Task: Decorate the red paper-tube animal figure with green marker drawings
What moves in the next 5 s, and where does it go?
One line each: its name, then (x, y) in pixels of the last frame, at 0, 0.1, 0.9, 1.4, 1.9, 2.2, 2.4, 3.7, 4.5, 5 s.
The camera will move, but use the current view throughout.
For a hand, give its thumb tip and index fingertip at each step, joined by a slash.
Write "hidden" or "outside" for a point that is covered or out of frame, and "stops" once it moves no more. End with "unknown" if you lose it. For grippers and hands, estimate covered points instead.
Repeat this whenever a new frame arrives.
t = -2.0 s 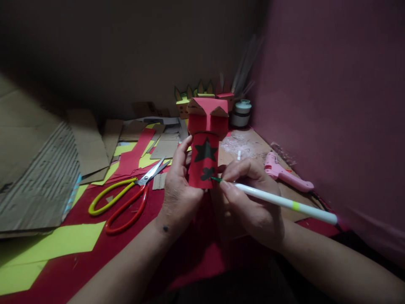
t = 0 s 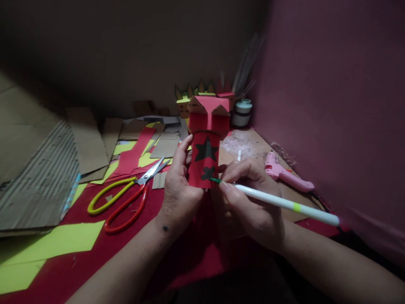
right hand: (219, 185)/(231, 189) (219, 185)/(231, 189) (219, 185)/(228, 189) (223, 182)/(234, 189) (221, 183)/(231, 187) (222, 180)/(232, 185) (220, 181)/(228, 184) (218, 179)/(226, 182) (219, 181)/(227, 185) (222, 176)/(231, 182)

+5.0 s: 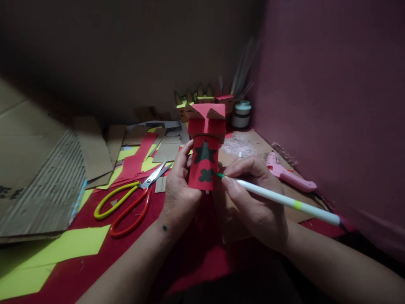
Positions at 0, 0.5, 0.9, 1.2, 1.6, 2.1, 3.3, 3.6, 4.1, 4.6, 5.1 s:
red paper-tube animal figure with star drawing: (206, 147) (207, 147) (207, 148) (207, 148) (209, 148) (209, 148) (194, 142) (188, 141) (197, 143) (169, 131) (168, 143)
white marker with green tip: (278, 198) (273, 198) (273, 199) (277, 198) (271, 201) (270, 201) (263, 177) (235, 181) (244, 182) (265, 204) (249, 210)
left hand: (224, 174)/(200, 139) (227, 175)/(202, 140) (227, 176)/(201, 140) (228, 176)/(200, 140) (227, 178)/(198, 140) (227, 177)/(199, 140) (209, 168)/(200, 143) (211, 165)/(199, 146) (215, 172)/(194, 138) (191, 162)/(162, 127) (196, 178)/(163, 136)
right hand: (222, 179)/(230, 184) (219, 182)/(228, 185) (219, 181)/(229, 185) (222, 180)/(230, 184) (216, 186)/(224, 187) (217, 183)/(225, 186) (241, 153)/(239, 146) (213, 176)/(217, 158) (216, 170)/(220, 155) (211, 164)/(212, 154) (189, 187)/(193, 188)

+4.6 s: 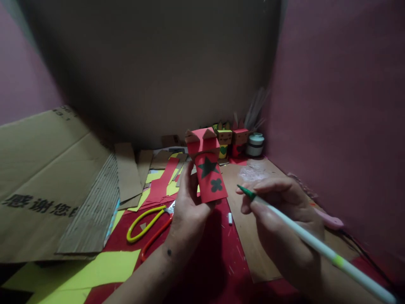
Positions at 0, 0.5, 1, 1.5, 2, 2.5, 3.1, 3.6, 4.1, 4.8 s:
red paper-tube animal figure with star drawing: (206, 165) (207, 175) (209, 178) (211, 178) stops
white marker with green tip: (310, 239) (292, 244) (294, 255) (294, 258) (292, 258) (291, 259) (296, 261) (294, 253) (295, 264) (297, 265)
left hand: (226, 192)/(199, 159) (232, 208)/(201, 168) (230, 207)/(203, 170) (232, 210)/(204, 168) (232, 211)/(208, 171) (229, 210)/(204, 170) (233, 212)/(206, 171) (234, 213)/(205, 172) (233, 212)/(205, 171) (231, 213)/(204, 172)
right hand: (254, 200)/(258, 193) (232, 217)/(239, 219) (232, 224)/(239, 229) (232, 223)/(235, 227) (232, 224)/(235, 230) (230, 223)/(235, 229) (231, 229)/(238, 236) (232, 224)/(238, 230) (232, 227)/(237, 233) (233, 230)/(241, 240)

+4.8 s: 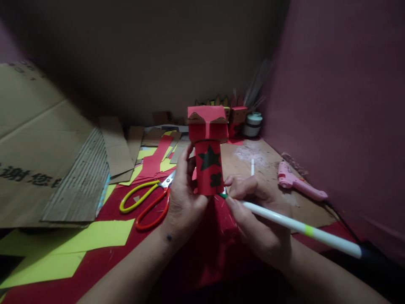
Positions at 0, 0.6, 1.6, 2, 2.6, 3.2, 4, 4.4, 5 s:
red paper-tube animal figure with star drawing: (208, 150) (206, 150) (201, 149) (205, 148) (210, 147) (213, 158) (208, 156) (206, 160) (206, 162)
white marker with green tip: (289, 223) (303, 207) (241, 185) (230, 185) (229, 188) (255, 153) (247, 164) (248, 161) (236, 169)
left hand: (225, 183)/(199, 143) (224, 181)/(196, 142) (218, 177)/(193, 141) (223, 175)/(200, 143) (226, 181)/(196, 139) (208, 195)/(207, 149) (202, 169)/(195, 161) (199, 166)/(193, 152) (195, 156)/(190, 147)
right hand: (227, 198)/(235, 205) (257, 167)/(252, 166) (222, 177)/(226, 161) (218, 183)/(221, 163) (213, 185)/(219, 168) (236, 157)/(238, 144) (225, 169)/(235, 146) (234, 172)/(233, 151) (221, 180)/(221, 159)

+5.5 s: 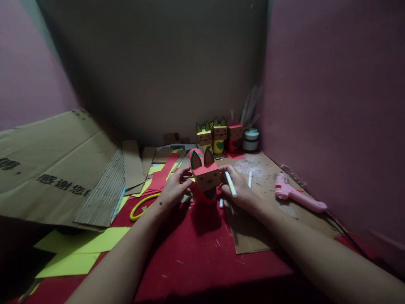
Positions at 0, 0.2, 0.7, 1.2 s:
white marker with green tip: (230, 183) (233, 180) (226, 186) (222, 196)
left hand: (198, 180)/(196, 172) (196, 179)/(198, 174) (205, 195)/(208, 184) (207, 201)/(213, 188)
right hand: (222, 190)/(218, 175) (224, 186)/(222, 173) (215, 197)/(215, 176) (209, 201)/(210, 179)

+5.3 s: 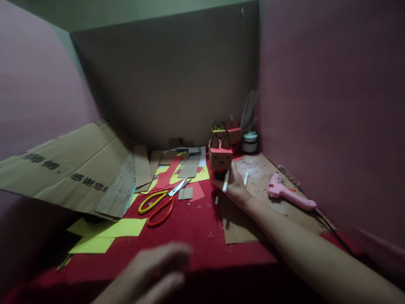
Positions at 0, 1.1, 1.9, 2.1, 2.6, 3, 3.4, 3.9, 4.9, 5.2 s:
red paper-tube animal figure with star drawing: (220, 162) (211, 163) (202, 140) stops
white marker with green tip: (226, 181) (218, 187) (217, 188) (218, 188) (218, 188) (218, 188) (217, 188) (247, 160) (240, 175) (237, 178)
small white marker cap: (216, 200) (216, 200) (216, 200) (216, 200) (216, 200) (216, 200) (216, 200) (216, 200) (212, 188) (213, 190)
right hand: (215, 179)/(221, 166) (208, 186)/(213, 171) (212, 185)/(213, 173) (212, 185)/(213, 174) (212, 186)/(213, 173) (214, 187)/(213, 174) (219, 189)/(211, 175) (229, 157)/(224, 164) (232, 176)/(236, 179) (226, 181)/(231, 183)

